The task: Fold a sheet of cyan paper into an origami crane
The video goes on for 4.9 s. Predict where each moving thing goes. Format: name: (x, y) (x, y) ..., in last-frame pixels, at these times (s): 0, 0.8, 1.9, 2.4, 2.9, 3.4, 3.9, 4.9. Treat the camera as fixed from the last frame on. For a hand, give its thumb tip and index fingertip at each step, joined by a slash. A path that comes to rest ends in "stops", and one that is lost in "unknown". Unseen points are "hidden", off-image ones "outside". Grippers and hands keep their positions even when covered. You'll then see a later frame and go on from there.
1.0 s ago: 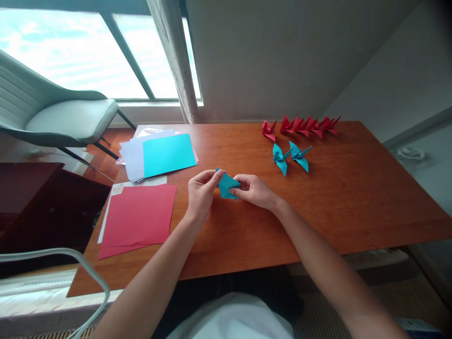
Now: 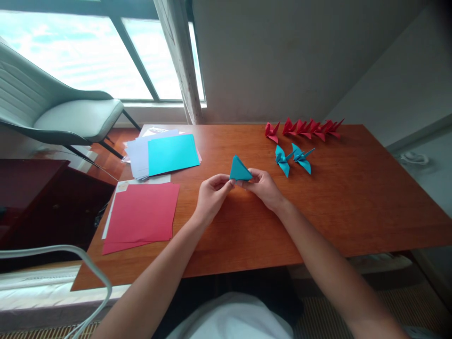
partly folded cyan paper: (239, 170) (234, 172) (233, 176) (232, 178) (229, 193) (233, 173) (226, 170) (228, 169)
left hand: (240, 182)/(236, 183) (243, 186)/(239, 187) (238, 181)/(237, 186) (235, 179)/(233, 186) (227, 176)/(225, 184) (237, 181)/(233, 184) (237, 180)/(235, 181) (238, 182)/(238, 182)
right hand: (235, 183)/(237, 181) (240, 175)/(240, 177) (237, 179)/(238, 180) (236, 183)/(238, 184) (233, 193)/(237, 194) (243, 173)/(243, 173) (236, 184)/(232, 183) (235, 182)/(235, 181)

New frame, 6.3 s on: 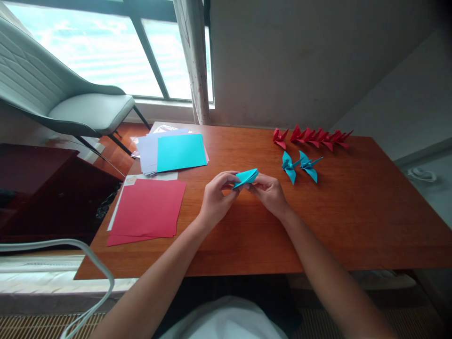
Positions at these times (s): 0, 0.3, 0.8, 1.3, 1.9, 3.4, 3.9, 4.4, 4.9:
partly folded cyan paper: (246, 178) (245, 178) (247, 180) (249, 182) (241, 199) stops
left hand: (244, 188)/(240, 184) (243, 185)/(239, 182) (247, 187)/(243, 190) (248, 190)/(247, 190) (243, 184)/(241, 185) stops
right hand: (244, 187)/(241, 186) (242, 188)/(240, 187) (252, 179)/(252, 176) (253, 179)/(254, 181) (244, 189)/(241, 195) (244, 186)/(242, 189) stops

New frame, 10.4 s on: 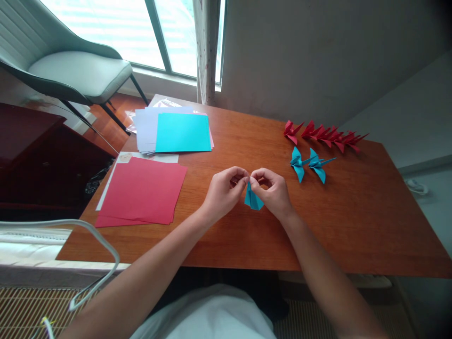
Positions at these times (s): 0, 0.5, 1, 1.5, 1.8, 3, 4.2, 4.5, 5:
partly folded cyan paper: (253, 197) (253, 190) (254, 189) (254, 184) (248, 176) (258, 186) (254, 183) (257, 183) (260, 186)
left hand: (251, 178)/(250, 181) (254, 177)/(249, 180) (254, 179)/(250, 181) (254, 182)/(252, 183) (250, 175)/(247, 174) (270, 197)/(256, 200) (265, 195)/(256, 197) (266, 198)/(261, 198) (263, 200)/(259, 204)
right hand: (249, 179)/(250, 183) (254, 175)/(252, 175) (255, 175)/(254, 173) (257, 171)/(258, 168) (250, 180)/(248, 177) (261, 171)/(259, 185) (261, 169)/(256, 185) (268, 165)/(263, 185) (290, 158)/(266, 178)

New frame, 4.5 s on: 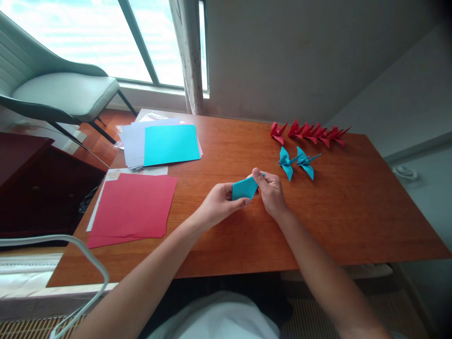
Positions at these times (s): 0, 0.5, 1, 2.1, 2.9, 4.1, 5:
partly folded cyan paper: (246, 187) (248, 190) (245, 185) (241, 176) (244, 179) (242, 178) (231, 172)
left hand: (254, 201)/(251, 201) (253, 203)/(249, 207) (248, 186)/(250, 195) (242, 187)/(246, 188) (234, 189)/(242, 192) (244, 188)/(246, 189) (235, 180)/(237, 181)
right hand: (254, 169)/(252, 189) (274, 161)/(254, 181) (252, 171)/(255, 185) (247, 175)/(250, 170) (249, 173)/(256, 167) (251, 175)/(250, 168) (239, 190)/(226, 187)

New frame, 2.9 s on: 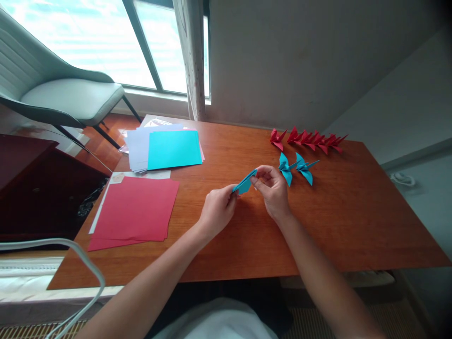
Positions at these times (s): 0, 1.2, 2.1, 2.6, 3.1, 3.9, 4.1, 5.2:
partly folded cyan paper: (245, 184) (243, 182) (233, 177) (234, 181) (240, 187) (240, 183) (240, 183) (258, 184)
left hand: (235, 194)/(243, 196) (246, 192)/(247, 194) (237, 185)/(238, 186) (236, 181)/(236, 187) (239, 182)/(240, 194) (242, 183)/(240, 191) (244, 185)/(241, 190) (254, 198)/(248, 204)
right hand: (250, 178)/(256, 172) (252, 181)/(251, 173) (240, 195)/(228, 192) (247, 192)/(236, 189) (242, 183)/(242, 185) (243, 183)/(243, 181) (243, 183)/(244, 181) (260, 170)/(265, 182)

